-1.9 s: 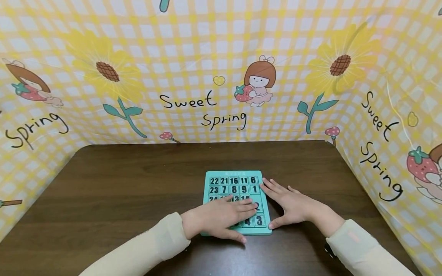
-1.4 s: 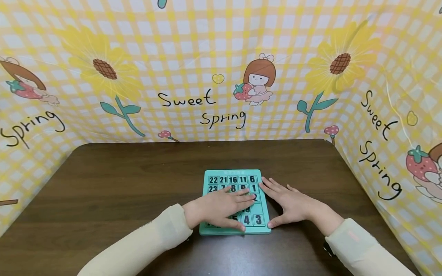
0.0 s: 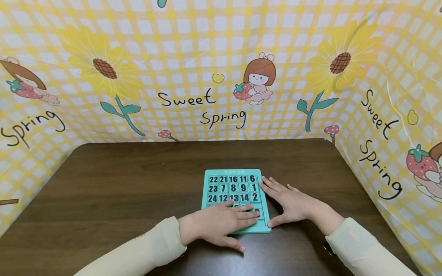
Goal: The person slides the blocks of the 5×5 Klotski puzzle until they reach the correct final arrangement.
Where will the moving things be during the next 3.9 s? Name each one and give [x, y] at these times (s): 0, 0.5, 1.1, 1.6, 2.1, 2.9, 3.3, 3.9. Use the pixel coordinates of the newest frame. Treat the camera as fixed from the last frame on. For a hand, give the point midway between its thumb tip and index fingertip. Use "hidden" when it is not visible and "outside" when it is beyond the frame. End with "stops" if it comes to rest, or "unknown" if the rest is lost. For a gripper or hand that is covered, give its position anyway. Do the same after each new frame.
number 4 tile: [247, 221] [247, 221] [247, 219] [252, 219] [258, 219] stops
number 5 tile: hidden hidden hidden hidden hidden [235, 219] [240, 219] [246, 219]

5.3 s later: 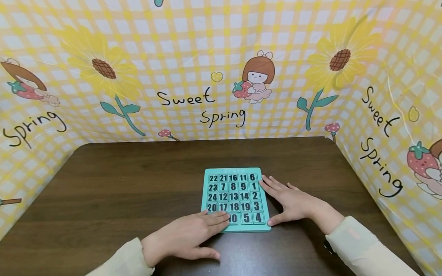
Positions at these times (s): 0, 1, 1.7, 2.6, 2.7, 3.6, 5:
number 15 tile: hidden [211, 220] hidden [223, 219] stops
number 20 tile: [212, 207] [212, 207] [212, 207] [212, 209] [211, 210] [211, 219] [211, 220]
number 24 tile: [212, 197] [212, 197] [212, 197] [212, 197] [212, 197] [212, 197] [211, 208]
left hand: [218, 236] [192, 233] unknown

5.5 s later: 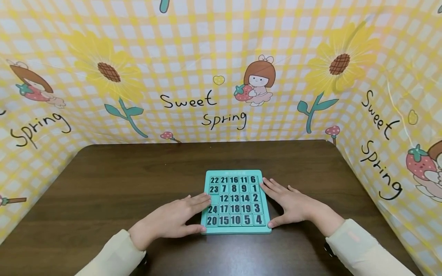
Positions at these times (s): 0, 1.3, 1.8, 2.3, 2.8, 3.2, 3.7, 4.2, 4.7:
number 23 tile: [214, 189] [213, 196] stops
number 22 tile: [215, 180] [215, 180] [215, 180] [215, 180] [214, 180] [214, 186] [214, 189] stops

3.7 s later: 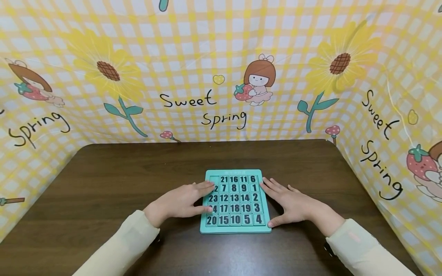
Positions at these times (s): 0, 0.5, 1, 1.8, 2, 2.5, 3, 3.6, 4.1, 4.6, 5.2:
number 21 tile: [224, 179] [224, 180] [218, 179] [214, 179] hidden hidden hidden hidden hidden hidden hidden
left hand: [208, 197] [216, 192] [215, 194] [210, 194] unknown

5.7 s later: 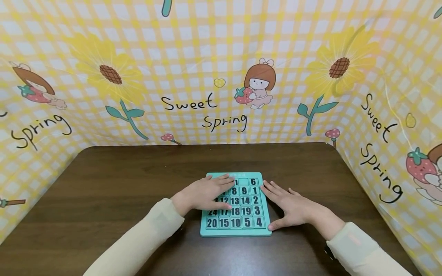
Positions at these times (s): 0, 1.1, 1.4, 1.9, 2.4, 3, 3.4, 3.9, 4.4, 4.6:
number 2 tile: [256, 200] [256, 200] [256, 200] [256, 200] [256, 200] [256, 200] [256, 200] [256, 199] [255, 194] [254, 190]
number 6 tile: [253, 182] hidden hidden hidden [244, 182] stops
number 1 tile: [254, 191] [254, 191] [254, 191] [254, 191] [254, 190] [254, 183] stops

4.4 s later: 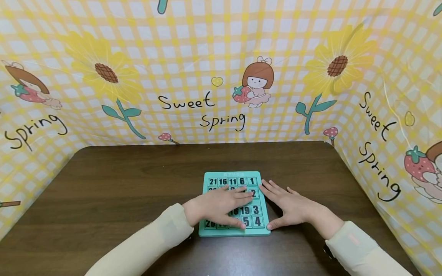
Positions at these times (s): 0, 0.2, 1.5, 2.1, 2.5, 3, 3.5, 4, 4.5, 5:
number 3 tile: [256, 209] [256, 209] [256, 208] [254, 200] stops
number 4 tile: [257, 222] [257, 222] [257, 222] [257, 222] [257, 222] [258, 222] [257, 217] [256, 213] [256, 209] [256, 209]
left hand: [243, 210] [243, 207] [244, 228] [243, 217] [244, 224] [245, 236] [244, 233] unknown

